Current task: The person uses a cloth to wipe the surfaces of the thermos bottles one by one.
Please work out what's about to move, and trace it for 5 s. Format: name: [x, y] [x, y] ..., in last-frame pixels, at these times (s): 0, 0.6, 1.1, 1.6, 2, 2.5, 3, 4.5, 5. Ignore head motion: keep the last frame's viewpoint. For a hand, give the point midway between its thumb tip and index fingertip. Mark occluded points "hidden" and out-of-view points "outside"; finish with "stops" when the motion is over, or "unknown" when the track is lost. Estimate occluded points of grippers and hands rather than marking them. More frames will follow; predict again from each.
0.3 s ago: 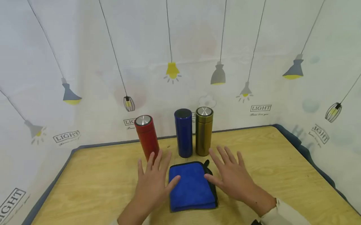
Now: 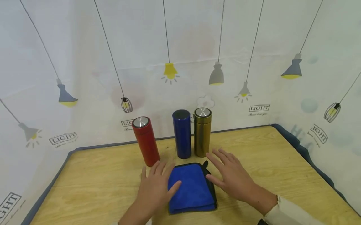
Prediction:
gold thermos bottle: [202, 133] [202, 133] [202, 133] [202, 132] [207, 134] [209, 137] [210, 142] [205, 154] [195, 166]
blue cloth with black trim: [192, 187] [192, 187] [192, 187] [192, 187] [193, 185] [192, 185] [190, 181] [173, 164] [164, 157]
left hand: [180, 170] [195, 192] [195, 195] [193, 194] [194, 190] [191, 184] [184, 181] [170, 158] [164, 152]
right hand: [206, 162] [212, 138] [205, 134] [201, 135] [205, 136] [206, 140] [208, 146] [202, 157] [192, 167]

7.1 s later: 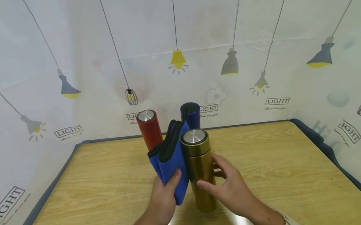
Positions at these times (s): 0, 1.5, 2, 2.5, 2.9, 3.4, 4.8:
gold thermos bottle: [200, 171] [200, 171] [206, 165] [206, 165] [201, 171] [202, 173] [200, 170]
blue cloth with black trim: [170, 161] [170, 162] [181, 170] [182, 172] [174, 168] [177, 171] [163, 161]
left hand: [181, 162] [181, 160] [191, 165] [189, 166] [183, 161] [186, 165] [169, 160]
right hand: [198, 164] [198, 165] [205, 158] [209, 155] [203, 157] [199, 162] [202, 163]

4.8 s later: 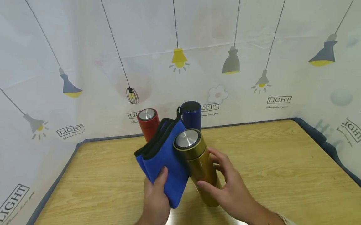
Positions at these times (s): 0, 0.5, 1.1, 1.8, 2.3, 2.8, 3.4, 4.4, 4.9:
gold thermos bottle: [201, 169] [205, 165] [211, 160] [202, 168] [203, 168] [208, 167] [207, 163] [204, 166] [202, 163]
blue cloth with black trim: [164, 160] [176, 169] [188, 176] [177, 171] [177, 172] [181, 173] [179, 168] stops
left hand: [169, 159] [182, 164] [193, 169] [183, 165] [182, 164] [185, 168] [187, 165] [185, 163] [186, 166]
right hand: [203, 162] [208, 158] [213, 152] [208, 156] [206, 156] [206, 157] [207, 156] [204, 161] [207, 158]

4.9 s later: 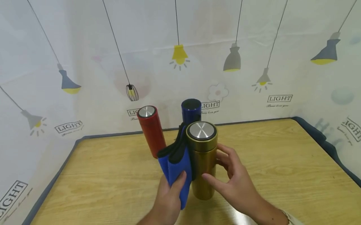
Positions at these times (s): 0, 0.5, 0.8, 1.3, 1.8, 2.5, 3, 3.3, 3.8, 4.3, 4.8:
gold thermos bottle: [202, 162] [202, 164] [202, 162] [204, 164] [204, 164] [201, 165] [201, 165] [201, 164] [197, 166] [204, 167] [206, 161]
blue cloth with black trim: [177, 166] [177, 167] [178, 167] [177, 170] [175, 168] [171, 166] [172, 166] [173, 167] [171, 168] [180, 172] [182, 173]
left hand: [185, 164] [190, 166] [191, 167] [189, 170] [185, 169] [181, 167] [180, 167] [183, 166] [181, 169] [191, 171] [194, 173]
right hand: [207, 157] [204, 161] [203, 158] [202, 163] [204, 161] [204, 162] [204, 162] [206, 161] [200, 162] [202, 161] [206, 157]

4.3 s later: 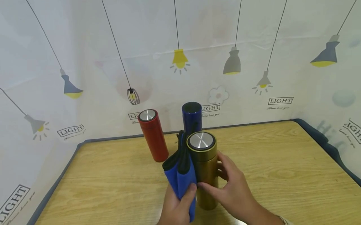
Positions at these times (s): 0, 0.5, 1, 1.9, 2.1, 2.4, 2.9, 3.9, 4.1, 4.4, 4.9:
gold thermos bottle: [205, 171] [207, 165] [199, 171] [205, 166] [200, 170] [203, 172] [206, 174] [236, 153] [245, 147] [248, 142] [246, 137]
blue cloth with black trim: [181, 175] [183, 176] [172, 172] [178, 177] [173, 173] [175, 176] [178, 177] [190, 173] [192, 173] [186, 172] [164, 177]
left hand: [192, 174] [195, 176] [180, 170] [185, 173] [181, 172] [183, 174] [188, 180] [191, 169] [190, 168] [185, 166] [163, 177]
right hand: [203, 164] [207, 160] [202, 167] [211, 163] [207, 164] [204, 163] [201, 172] [231, 150] [241, 140] [246, 135] [244, 130]

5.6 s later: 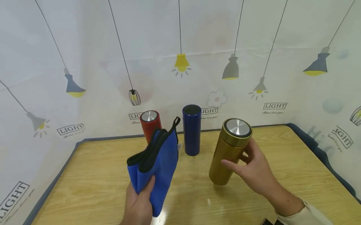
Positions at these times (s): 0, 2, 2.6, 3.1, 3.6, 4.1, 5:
gold thermos bottle: [229, 152] [216, 179] [227, 169] [231, 168] [234, 164] [233, 161] [240, 133]
blue cloth with black trim: [155, 166] [181, 174] [206, 195] [207, 193] [209, 194] [207, 192] [167, 176]
left hand: [155, 166] [177, 164] [201, 178] [198, 175] [201, 175] [200, 174] [159, 161]
right hand: [226, 145] [210, 173] [222, 168] [224, 170] [227, 166] [228, 161] [239, 125]

